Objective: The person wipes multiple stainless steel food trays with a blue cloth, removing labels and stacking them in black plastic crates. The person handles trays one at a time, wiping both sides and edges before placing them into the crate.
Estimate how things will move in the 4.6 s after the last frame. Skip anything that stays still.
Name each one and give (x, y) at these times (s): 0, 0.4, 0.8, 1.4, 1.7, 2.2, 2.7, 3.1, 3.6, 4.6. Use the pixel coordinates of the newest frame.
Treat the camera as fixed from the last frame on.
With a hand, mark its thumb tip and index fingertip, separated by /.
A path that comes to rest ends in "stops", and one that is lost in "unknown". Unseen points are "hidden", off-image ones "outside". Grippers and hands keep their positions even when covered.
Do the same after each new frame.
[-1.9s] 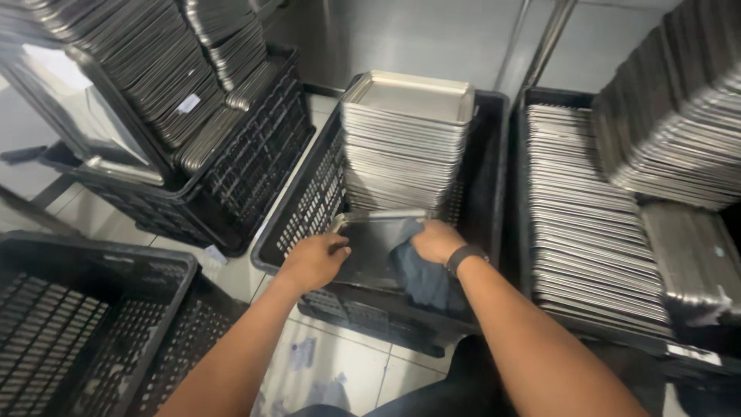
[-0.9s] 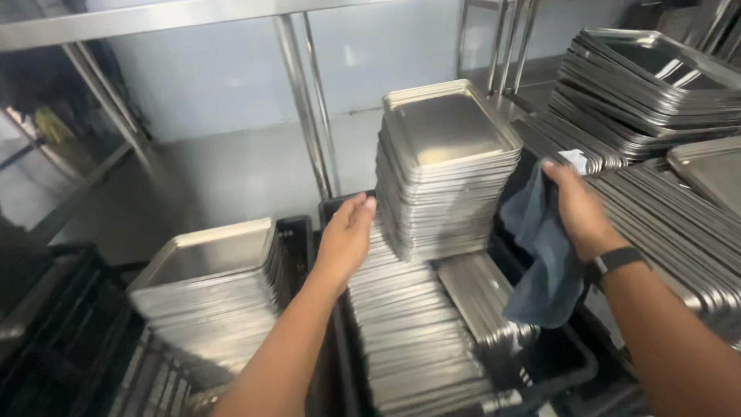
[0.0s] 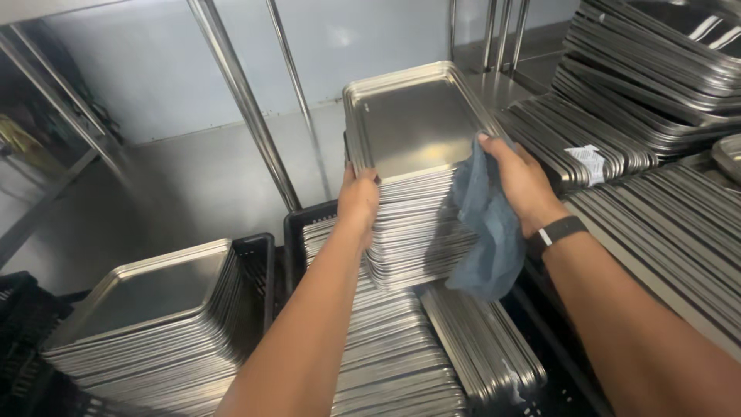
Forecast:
blue cloth: (486, 226) (482, 246) (533, 279) (504, 327) (383, 370) outside outside outside outside outside
thick stack of steel trays: (419, 130) (409, 152) (409, 177) (375, 194) (215, 265) outside outside outside outside outside
left hand: (370, 167)/(362, 158) (349, 185)/(356, 182) (355, 207)/(364, 213) (310, 216)/(319, 211) (163, 294)/(184, 275) outside outside outside outside outside
right hand: (487, 137)/(475, 149) (480, 155)/(476, 166) (508, 192)/(497, 207) (483, 231)/(472, 246) (361, 265)/(345, 286) outside outside outside outside outside

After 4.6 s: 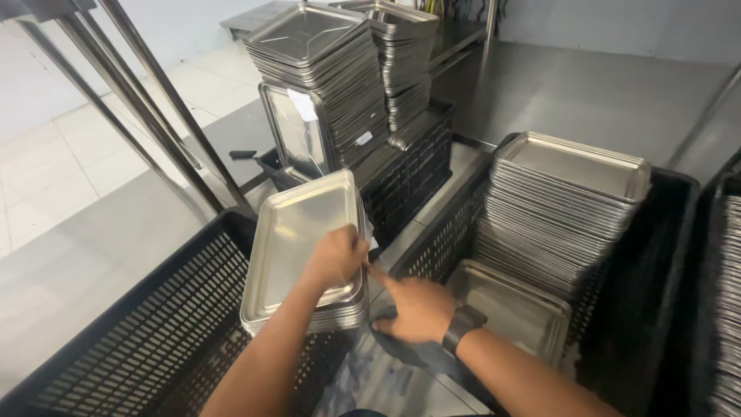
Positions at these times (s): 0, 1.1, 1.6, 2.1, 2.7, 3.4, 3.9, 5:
blue cloth: (423, 351) (415, 292) (394, 295) (403, 294) (405, 286) (460, 360) (339, 250) (348, 236)
thick stack of steel trays: (304, 249) hidden (303, 195) stops
small bunch of steel trays: hidden (310, 268) (318, 300) (323, 299) (330, 297) (297, 278) (339, 278) (279, 225)
white printed label: hidden (337, 208) (342, 239) (344, 237) (358, 242) hidden hidden hidden
left hand: (365, 239)/(354, 246) (256, 239)/(277, 236) (264, 245)/(293, 251) (261, 245)/(290, 247) (283, 252)/(302, 253) (221, 237)/(249, 235) (252, 222)/(304, 227) (168, 209)/(230, 183)
right hand: (377, 327)/(371, 264) (383, 245)/(382, 235) (356, 243)/(358, 219) (367, 245)/(364, 214) (382, 223)/(386, 219) (404, 352)/(399, 349) (343, 244)/(357, 234) (372, 261)/(376, 216)

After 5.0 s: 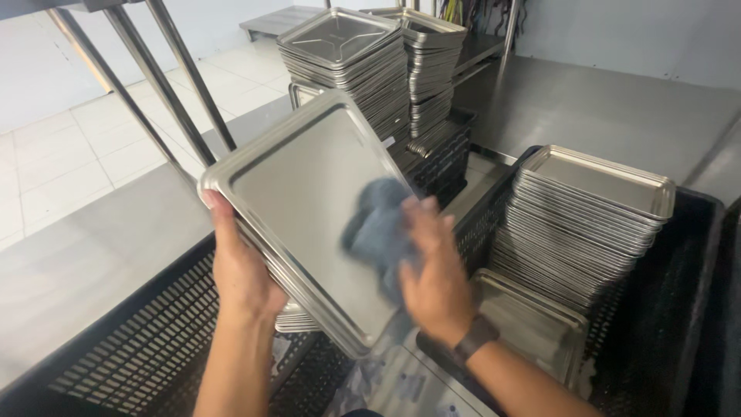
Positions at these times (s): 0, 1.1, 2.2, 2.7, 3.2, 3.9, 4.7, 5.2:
blue cloth: (382, 234) (496, 220) (380, 253) (531, 202) (384, 242) (387, 240) (638, 332) (630, 374)
small bunch of steel trays: (315, 220) (373, 224) (418, 212) (372, 197) (396, 178) (431, 198) (517, 240) (573, 305)
left hand: (211, 198)/(267, 176) (279, 212)/(337, 206) (318, 206)/(373, 212) (265, 216)/(315, 192) (302, 199)/(345, 184) (334, 204)/(390, 198) (357, 198)/(380, 193) (395, 258)/(389, 255)
right hand: (404, 260)/(413, 215) (498, 175)/(498, 158) (379, 297)/(371, 244) (531, 191)/(537, 177) (391, 293)/(392, 232) (404, 283)/(393, 221) (577, 229)/(573, 227) (597, 295)/(609, 307)

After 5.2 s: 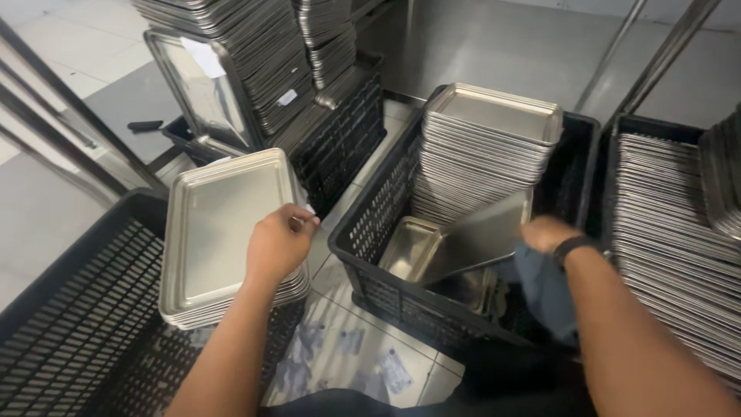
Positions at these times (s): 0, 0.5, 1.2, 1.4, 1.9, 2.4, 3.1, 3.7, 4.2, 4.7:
blue cloth: (544, 290) (490, 252) (472, 249) (407, 257) (346, 296) (344, 297) (339, 302) (349, 286) (365, 209) (336, 213)
small bunch of steel trays: (477, 240) (395, 282) stops
small bunch of steel trays: hidden hidden hidden hidden hidden hidden (244, 226) (210, 189) (306, 125) (292, 215)
left hand: (314, 221)/(308, 220) (313, 234)/(301, 244) (317, 225)/(307, 222) (313, 228)/(293, 228) (308, 227)/(300, 232) (221, 229)/(211, 226) (167, 258)/(170, 250) (110, 227)/(106, 223) (167, 180)/(162, 169) (146, 191)/(236, 175)
right hand: (515, 226)/(526, 234) (456, 220)/(476, 212) (428, 208)/(456, 196) (380, 205)/(418, 240) (318, 251)/(315, 240) (312, 255)/(309, 239) (310, 260)/(303, 230) (316, 234)/(315, 223) (363, 169)/(363, 154) (377, 168)/(369, 145)

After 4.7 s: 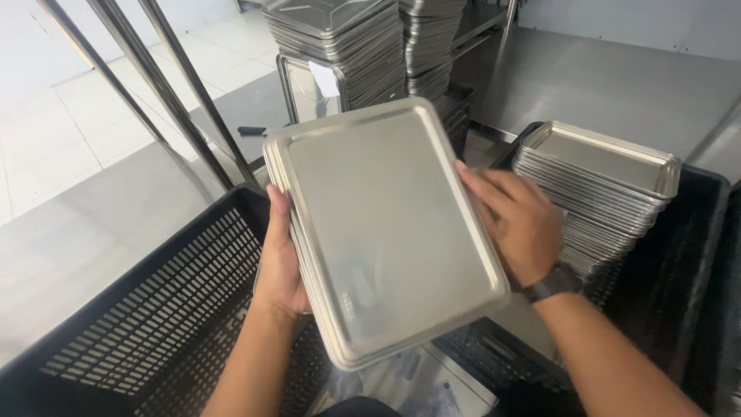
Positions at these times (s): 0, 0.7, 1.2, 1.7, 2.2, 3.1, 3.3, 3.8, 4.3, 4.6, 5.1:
blue cloth: (430, 238) (387, 238) (457, 224) (476, 198) (470, 233) (506, 222) (513, 205) (456, 217) (448, 217) (505, 191) (408, 275)
small bunch of steel trays: (384, 232) (396, 185) (409, 209) (359, 181) hidden (484, 214) (495, 215) (451, 237) (458, 223) (444, 213) (404, 177)
left hand: (270, 193)/(338, 187) (342, 193)/(399, 192) (367, 193)/(411, 197) (286, 176)/(334, 169) (267, 183)/(334, 185) (397, 259)/(411, 218) (394, 256)/(411, 209) (362, 198)/(417, 190) (341, 198)/(400, 189) (334, 198)/(384, 187) (277, 192)/(328, 170)
right hand: (472, 199)/(467, 176) (374, 260)/(392, 179) (448, 197)/(438, 191) (478, 196)/(484, 172) (480, 246)/(478, 202) (493, 190)/(497, 180) (503, 182)/(510, 167) (406, 262)/(406, 221) (414, 238)/(406, 186) (480, 182)/(480, 149) (395, 318)/(377, 262)

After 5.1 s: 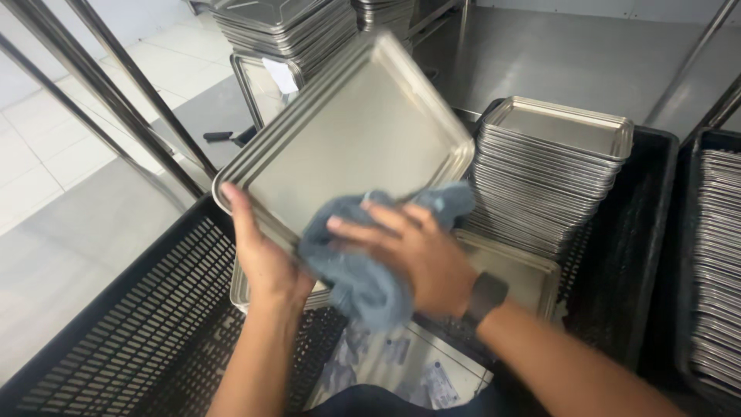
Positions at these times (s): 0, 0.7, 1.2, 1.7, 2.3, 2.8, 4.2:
blue cloth: (370, 255) (601, 220) (599, 281) (553, 268) (531, 267) (433, 252) (357, 208)
small bunch of steel trays: (345, 156) (463, 205) (518, 257) (498, 254) (489, 271) stops
left hand: (223, 187)/(278, 160) (360, 181)/(348, 182) (463, 268)/(461, 251) (445, 260)/(447, 249) (410, 233)/(412, 219) (400, 239)/(405, 230) (288, 180)/(286, 168)
right hand: (362, 298)/(339, 246) (562, 186)/(564, 187) (571, 242)/(583, 259) (525, 260)/(538, 266) (522, 225)/(535, 219) (454, 199)/(442, 207) (335, 207)/(336, 185)

